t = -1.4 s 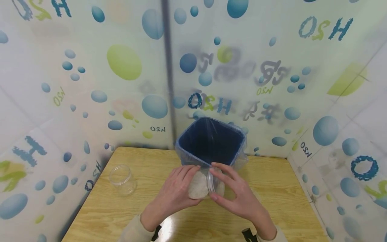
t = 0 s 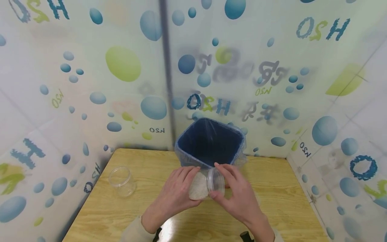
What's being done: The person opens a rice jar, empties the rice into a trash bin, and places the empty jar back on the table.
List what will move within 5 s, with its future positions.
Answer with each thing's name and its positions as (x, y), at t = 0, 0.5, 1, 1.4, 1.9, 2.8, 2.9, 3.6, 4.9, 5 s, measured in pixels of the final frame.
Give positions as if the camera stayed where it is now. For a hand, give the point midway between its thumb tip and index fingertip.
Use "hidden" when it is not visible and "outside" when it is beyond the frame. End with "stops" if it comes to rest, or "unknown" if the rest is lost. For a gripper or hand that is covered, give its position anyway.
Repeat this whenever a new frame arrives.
right hand: (208, 177) (208, 177) (207, 179) (208, 181) (209, 186) (209, 174) (209, 175) (208, 181) (209, 170) (208, 171)

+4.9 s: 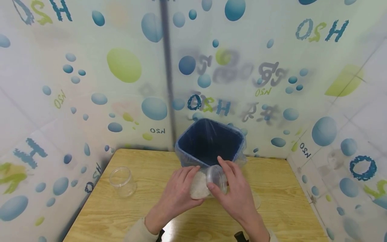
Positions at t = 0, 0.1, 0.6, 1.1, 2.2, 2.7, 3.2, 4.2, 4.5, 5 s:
right hand: (209, 170) (209, 171) (207, 177) (207, 180) (207, 173) (207, 176) (207, 178) (208, 176) (207, 174) (206, 177)

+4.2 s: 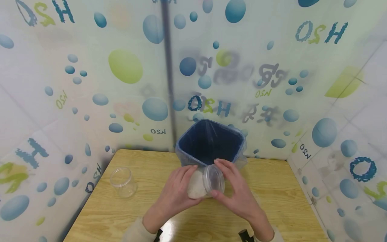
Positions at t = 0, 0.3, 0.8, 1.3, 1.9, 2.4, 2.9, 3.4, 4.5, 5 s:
clear plastic jar lid: (215, 179) (215, 179) (215, 181) (214, 182) (214, 182) (213, 178) (214, 179) (214, 179) (236, 173) (249, 174)
right hand: (209, 177) (207, 175) (207, 178) (207, 180) (208, 181) (209, 174) (207, 176) (208, 177) (231, 173) (245, 174)

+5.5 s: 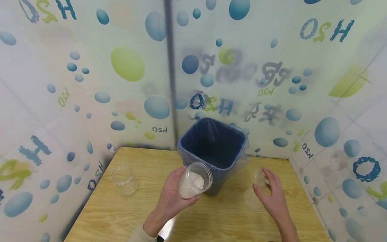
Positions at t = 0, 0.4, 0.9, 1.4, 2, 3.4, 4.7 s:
clear plastic rice jar: (195, 181) (194, 181) (193, 180) (193, 180) (192, 179) (188, 177) (177, 150)
clear plastic jar lid: (261, 179) (267, 187) (273, 197) (275, 201) stops
left hand: (190, 182) (189, 182) (188, 181) (188, 182) (188, 181) (183, 179) (171, 153)
right hand: (255, 176) (259, 182) (265, 189) (269, 196) (268, 198) (239, 152) (233, 151)

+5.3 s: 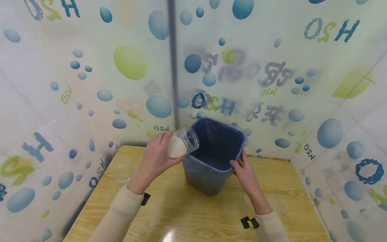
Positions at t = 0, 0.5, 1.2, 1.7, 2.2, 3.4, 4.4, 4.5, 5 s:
clear plastic rice jar: (181, 143) (185, 140) (185, 138) (186, 137) (187, 137) (189, 138) stops
left hand: (175, 145) (178, 140) (179, 137) (180, 137) (180, 137) (181, 135) stops

